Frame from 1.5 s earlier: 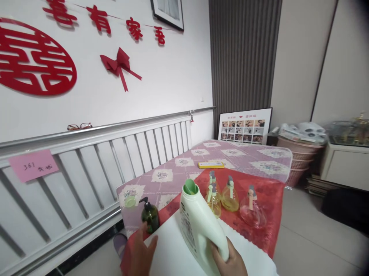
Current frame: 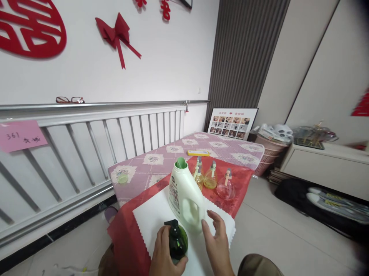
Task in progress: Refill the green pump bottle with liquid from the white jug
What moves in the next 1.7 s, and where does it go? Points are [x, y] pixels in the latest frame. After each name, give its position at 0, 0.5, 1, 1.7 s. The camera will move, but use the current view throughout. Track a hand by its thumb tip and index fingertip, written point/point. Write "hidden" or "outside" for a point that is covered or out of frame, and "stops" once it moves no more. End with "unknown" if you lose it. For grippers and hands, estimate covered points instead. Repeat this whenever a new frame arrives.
left hand: [178, 257]/[167, 227] [177, 250]/[169, 225] [177, 251]/[170, 225] [176, 248]/[169, 224]
right hand: [203, 218]/[207, 212] [175, 233]/[176, 221] [176, 234]/[174, 224] [175, 234]/[179, 214]

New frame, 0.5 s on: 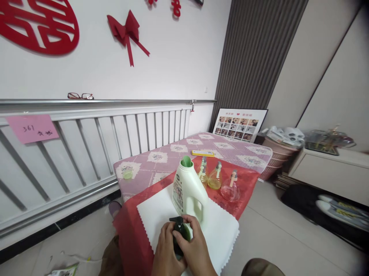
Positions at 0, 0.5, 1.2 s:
right hand: [179, 231]/[180, 219] [180, 231]/[178, 222] [179, 232]/[183, 213]

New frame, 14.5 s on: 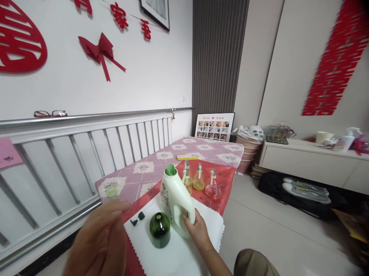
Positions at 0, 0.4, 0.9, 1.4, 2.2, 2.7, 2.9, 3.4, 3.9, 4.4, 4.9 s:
white detergent jug: [176, 202] [177, 201] [176, 201] [178, 198] [206, 207] [209, 215] [210, 216] [205, 215] [202, 213] stops
left hand: [115, 218]/[109, 213] [157, 231]/[145, 216] [164, 237]/[149, 219] [164, 239]/[149, 220] stops
right hand: [184, 214]/[185, 213] [184, 215]/[185, 213] [182, 211]/[185, 205] [183, 194]/[186, 190] [198, 191]/[202, 191] [196, 202]/[200, 199] [196, 203]/[200, 199] [189, 203]/[198, 198] [187, 202]/[196, 197] stops

